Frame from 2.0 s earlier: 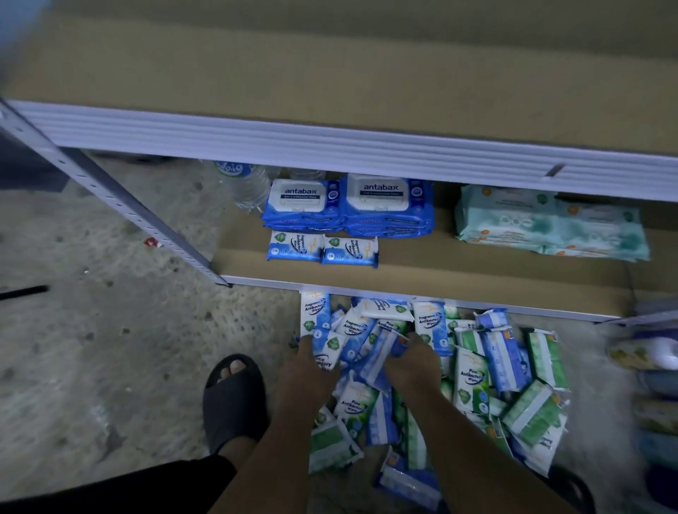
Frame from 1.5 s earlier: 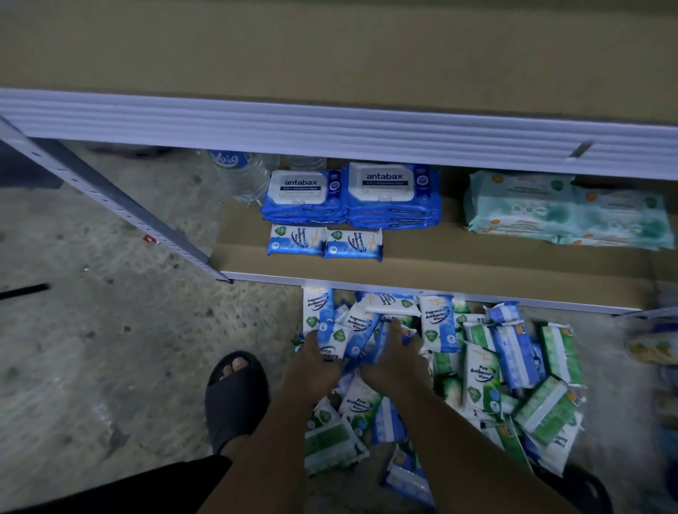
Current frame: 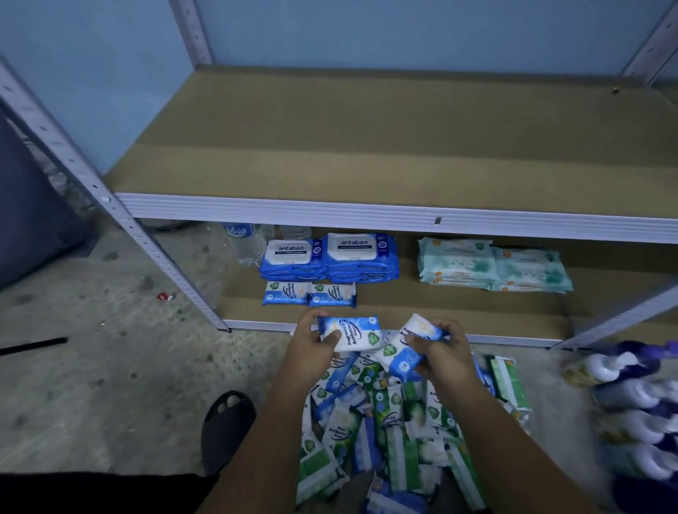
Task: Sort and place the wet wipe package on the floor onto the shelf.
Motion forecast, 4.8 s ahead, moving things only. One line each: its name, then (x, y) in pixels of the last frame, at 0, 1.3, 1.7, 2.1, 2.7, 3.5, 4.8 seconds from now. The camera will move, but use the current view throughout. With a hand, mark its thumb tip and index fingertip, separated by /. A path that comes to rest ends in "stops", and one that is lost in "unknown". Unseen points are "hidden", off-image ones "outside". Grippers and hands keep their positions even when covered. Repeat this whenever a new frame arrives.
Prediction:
small blue wet wipe pack: (352, 333) (334, 290) stops
small blue wet wipe pack: (413, 346) (376, 292) stops
small blue wet wipe pack: (307, 349) (307, 349) (307, 349) (307, 349) (305, 344) (304, 364) (302, 341)
small blue wet wipe pack: (399, 350) (399, 350) (399, 350) (399, 350) (397, 341) (402, 356) (369, 350)
left hand: (335, 332)/(331, 318) (321, 287)/(313, 274) (301, 309)/(298, 312) (315, 356)/(294, 355) (320, 351)/(293, 356) (320, 374)/(305, 382) (287, 346)/(275, 317)
right hand: (407, 338)/(426, 326) (388, 288)/(395, 286) (407, 314)/(415, 311) (400, 356)/(411, 350) (384, 355)/(410, 344) (382, 370)/(414, 350) (385, 358)/(401, 358)

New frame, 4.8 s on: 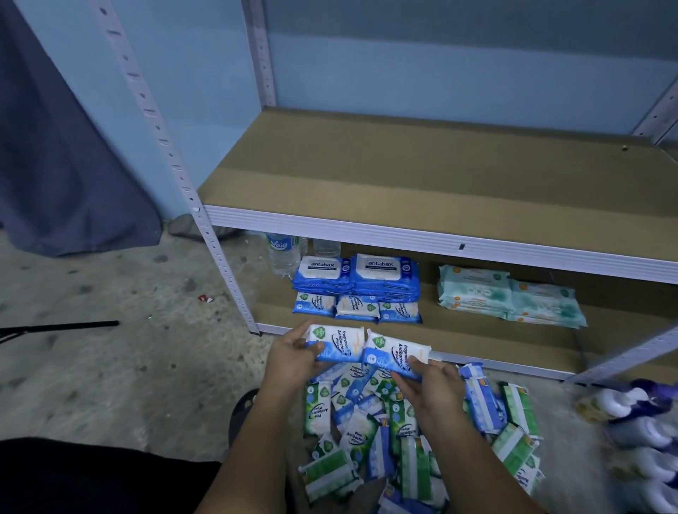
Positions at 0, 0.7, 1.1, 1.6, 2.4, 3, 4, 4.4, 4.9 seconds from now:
small blue wet wipe pack: (335, 342) (315, 299) stops
small blue wet wipe pack: (395, 354) (397, 307) stops
small green wet wipe pack: (328, 474) (328, 474) (328, 474) (328, 474) (328, 474) (340, 467) (450, 339) (469, 331) (462, 310)
small green wet wipe pack: (415, 468) (415, 468) (415, 468) (415, 468) (415, 468) (412, 455) (528, 362) (533, 345) (520, 334)
left hand: (322, 345)/(313, 319) (304, 299)/(302, 295) (302, 300)/(307, 293) (307, 320)/(296, 319) (335, 482)/(321, 446) (346, 477)/(331, 445) (449, 342)/(455, 332) (463, 337)/(466, 318) (478, 288)/(451, 302)
right hand: (408, 363)/(422, 365) (404, 313)/(415, 315) (410, 307)/(417, 308) (432, 329)/(437, 331) (412, 470)/(422, 472) (398, 462)/(429, 457) (526, 357)/(516, 349) (533, 342)/(556, 335) (526, 332)/(548, 338)

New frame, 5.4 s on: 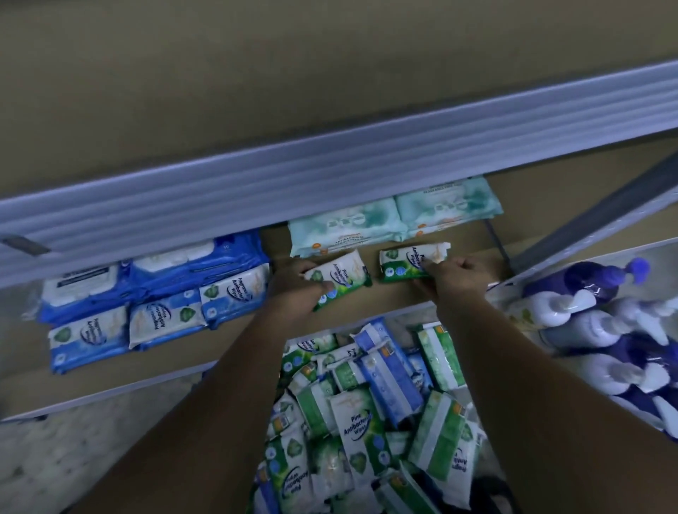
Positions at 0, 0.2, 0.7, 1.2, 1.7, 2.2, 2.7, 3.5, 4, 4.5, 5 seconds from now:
small green wet wipe pack: (413, 262) (406, 257) (400, 259) (402, 260) (402, 260) (402, 260) (402, 260) hidden hidden hidden hidden
small green wet wipe pack: (360, 432) (360, 432) (360, 432) (360, 432) (358, 413) (352, 415) (358, 415) (397, 269) (400, 256) stops
small green wet wipe pack: (438, 435) (438, 435) (438, 435) (438, 435) (438, 410) (447, 412) (499, 404) (481, 237) (465, 245) (462, 245) (465, 251)
left hand: (336, 285)/(322, 269) (331, 271)/(309, 269) (329, 263)/(289, 260) (365, 405)/(327, 407) (396, 433)/(319, 396) (387, 444)/(321, 390) (376, 452)/(347, 378) (380, 266)/(391, 252) (387, 267)/(374, 242) (390, 272)/(394, 252) (317, 372)/(319, 344)
right hand: (421, 260)/(446, 264) (416, 258)/(436, 256) (426, 259)/(432, 255) (457, 393)/(464, 394) (418, 422)/(459, 403) (417, 425)/(456, 402) (514, 391)/(474, 374) (496, 245)/(516, 222) (470, 252)/(488, 234) (460, 256)/(486, 244) (444, 346)/(449, 337)

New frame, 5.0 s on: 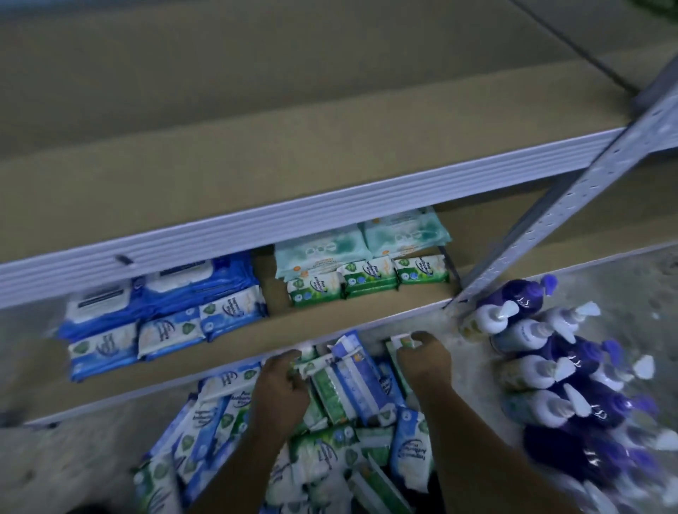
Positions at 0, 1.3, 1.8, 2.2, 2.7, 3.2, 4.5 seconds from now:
small green wet wipe pack: (321, 454) (307, 441) (265, 444) (264, 475) (277, 483) (250, 442) (320, 284)
small green wet wipe pack: (378, 488) (360, 473) (372, 449) (378, 456) (400, 463) (418, 438) (427, 264)
left hand: (297, 372)/(299, 349) (305, 460)/(293, 416) (232, 433)/(243, 435) (259, 502)/(264, 433) outside/(268, 448) (236, 496)/(219, 440) (310, 279)/(300, 301)
right hand: (400, 348)/(406, 341) (355, 509)/(370, 466) (377, 447)/(359, 446) (406, 440)/(373, 423) (400, 476)/(443, 444) (439, 439)/(506, 469) (444, 264)/(447, 252)

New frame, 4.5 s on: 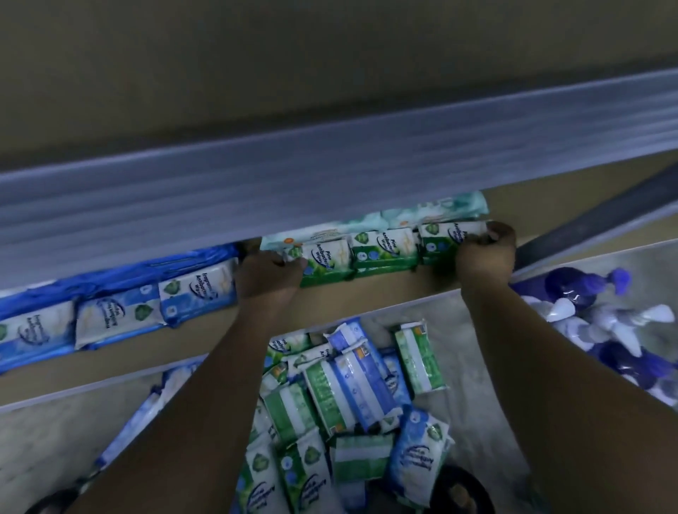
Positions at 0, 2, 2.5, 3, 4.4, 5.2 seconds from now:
small blue wet wipe pack: (119, 447) (119, 447) (122, 451) (161, 413) outside (17, 475)
small blue wet wipe pack: (206, 374) (206, 374) (206, 374) (188, 379) outside (69, 465)
left hand: (305, 254)/(291, 283) outside/(166, 481) outside/(98, 498) (140, 453)/(122, 415) outside outside

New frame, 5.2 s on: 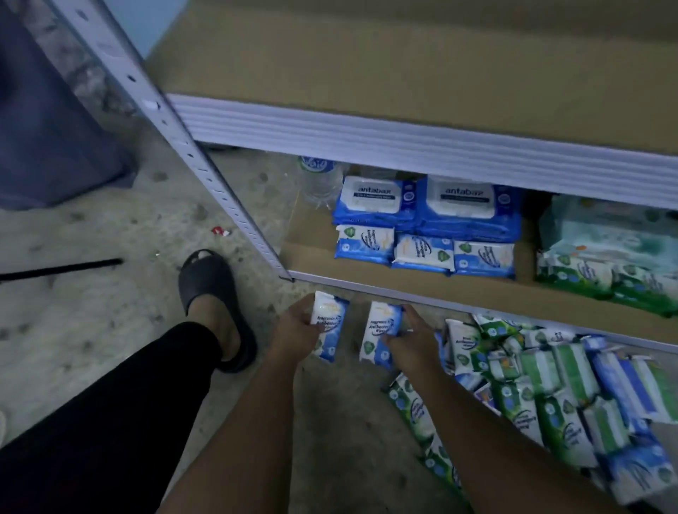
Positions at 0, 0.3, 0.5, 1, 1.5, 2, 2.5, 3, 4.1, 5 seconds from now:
small blue wet wipe pack: (380, 334) (358, 328) (357, 327) (359, 327) (359, 327) (359, 327) (359, 327) (359, 327) hidden hidden
small blue wet wipe pack: (426, 354) (426, 354) (426, 354) (426, 354) (426, 354) (426, 354) (421, 345) (411, 355) (385, 396) (323, 322)
small blue wet wipe pack: (511, 477) (511, 477) (511, 477) (511, 477) (511, 477) (498, 471) (492, 476) (516, 465) (478, 417) (363, 330)
left hand: (327, 327)/(321, 300) (321, 322)/(319, 305) (317, 322)/(318, 311) (350, 337)/(345, 331) (426, 410)/(414, 408) (431, 372)/(400, 358) (445, 363)/(426, 367) (439, 382)/(409, 368) (390, 407)/(389, 366) (312, 321)/(323, 293)
right hand: (383, 335)/(390, 306) (360, 332)/(369, 304) (359, 331)/(371, 305) (432, 347)/(434, 324) (547, 460)/(547, 448) (508, 486)/(523, 465) (511, 508)/(518, 455) (517, 502)/(528, 475) (490, 427)/(503, 396) (366, 325)/(375, 304)

